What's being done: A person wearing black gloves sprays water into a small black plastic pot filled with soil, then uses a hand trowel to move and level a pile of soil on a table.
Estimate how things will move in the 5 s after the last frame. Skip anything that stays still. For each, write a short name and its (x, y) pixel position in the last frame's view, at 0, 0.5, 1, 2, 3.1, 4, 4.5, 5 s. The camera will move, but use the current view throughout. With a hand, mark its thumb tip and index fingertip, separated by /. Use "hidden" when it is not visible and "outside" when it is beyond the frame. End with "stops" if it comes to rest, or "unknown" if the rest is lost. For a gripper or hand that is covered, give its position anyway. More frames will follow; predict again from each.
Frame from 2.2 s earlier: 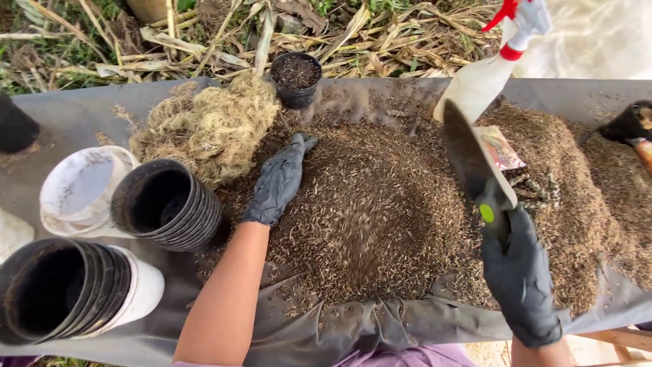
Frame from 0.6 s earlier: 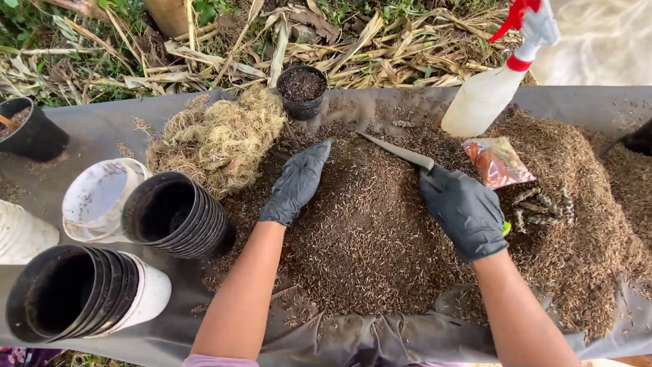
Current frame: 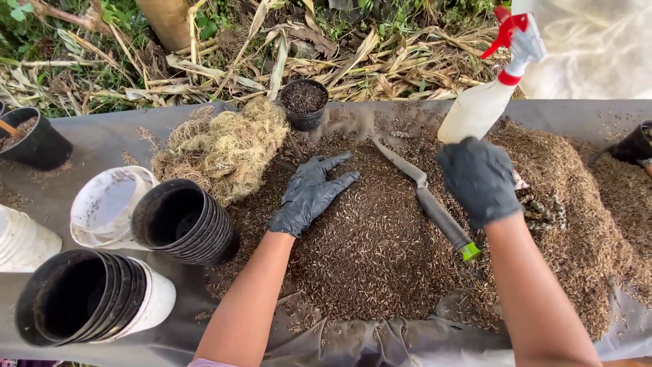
hand trowel with grey and green handle: (420, 181) (420, 181) (420, 181) (416, 163) (413, 156) (409, 165) stops
left hand: (356, 175)/(350, 152) (350, 173)/(343, 156) (348, 172)/(344, 153) (316, 158)/(312, 157) (376, 196)/(378, 177) (344, 173)/(317, 141) (346, 172)/(313, 144) (341, 175)/(306, 147)
right hand: (437, 160)/(440, 176) (413, 141)/(417, 133) (529, 215)/(537, 210) (426, 221)/(435, 193) (417, 193)/(432, 159) (437, 221)/(429, 183) unknown

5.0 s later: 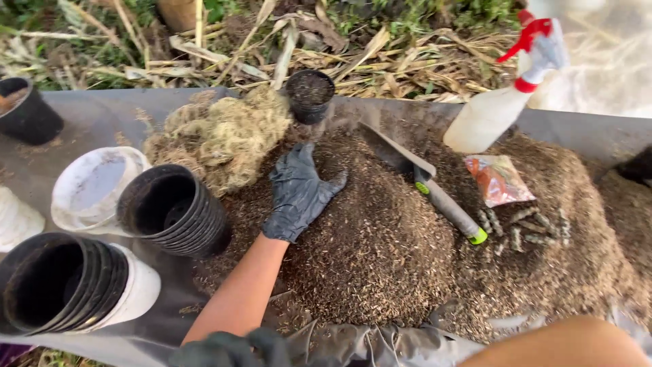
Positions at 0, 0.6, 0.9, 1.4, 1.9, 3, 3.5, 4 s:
hand trowel with grey and green handle: (419, 171) (416, 160) (420, 160) (416, 158) (428, 153) (415, 161) (420, 158) (407, 167)
left hand: (346, 170)/(311, 138) (339, 160)/(310, 138) (331, 154)/(320, 147) (330, 146)/(330, 136) (363, 171)/(333, 136) (328, 164)/(319, 158) (310, 151)/(307, 151) (339, 161)/(337, 159)
right hand: (269, 327)/(235, 287) (422, 179)/(443, 168) (425, 185)/(443, 181) (425, 183)/(430, 183) (440, 176)/(446, 172) (426, 186)/(441, 184) (428, 183)/(437, 176) (409, 176)/(412, 171)

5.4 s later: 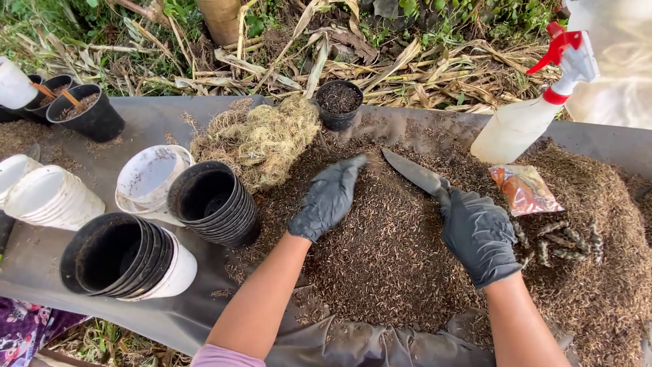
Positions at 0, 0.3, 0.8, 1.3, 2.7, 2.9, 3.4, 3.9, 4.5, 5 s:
hand trowel with grey and green handle: (432, 182) (435, 184) (432, 182) (433, 182) (435, 182) (433, 183) (438, 183) (441, 186) (450, 187) (449, 144)
left hand: (362, 170)/(370, 163) (347, 159)/(356, 149) (348, 159)/(346, 150) (311, 214)/(301, 191) (335, 177)/(329, 155) (354, 152)/(359, 130) (354, 129)/(363, 115) (364, 141)/(376, 129) (392, 200)/(405, 175) (325, 164)/(327, 153)
right hand: (445, 210)/(456, 205) (434, 210)/(446, 202) (438, 201)/(450, 204) (441, 204)/(452, 207) (443, 212)/(455, 204) (444, 212)/(455, 205) (450, 215)/(455, 201) (447, 217)/(454, 199) (448, 219)/(457, 198) (475, 154)/(478, 161)

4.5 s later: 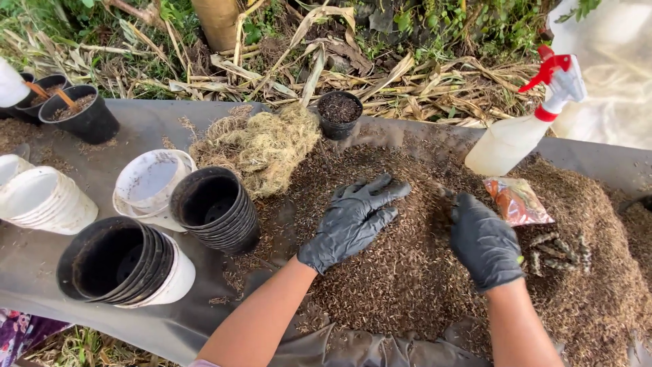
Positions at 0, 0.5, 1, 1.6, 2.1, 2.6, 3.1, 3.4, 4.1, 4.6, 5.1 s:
hand trowel with grey and green handle: (448, 196) (449, 154) (405, 156) (429, 132) (418, 161) (436, 169) (455, 246) (399, 249) (444, 238) (414, 263) (481, 223)
left hand: (395, 207)/(408, 183) (328, 170)/(329, 160) (323, 151)/(318, 149) (330, 160)/(322, 154) (336, 162)/(330, 156) (343, 174)/(349, 148) (323, 165)/(359, 175) (340, 172)/(360, 174) (340, 171)/(361, 169) (325, 164)/(343, 159) (355, 184)/(358, 167)
right hand: (447, 227)/(455, 207) (474, 165)/(476, 171) (417, 183)/(422, 166) (438, 162)/(446, 146) (427, 185)/(434, 168) (456, 198)/(456, 200) (483, 264)/(477, 261) (434, 282)/(420, 239) (473, 255)/(455, 235) (442, 275)/(437, 283) (493, 250)/(496, 244)

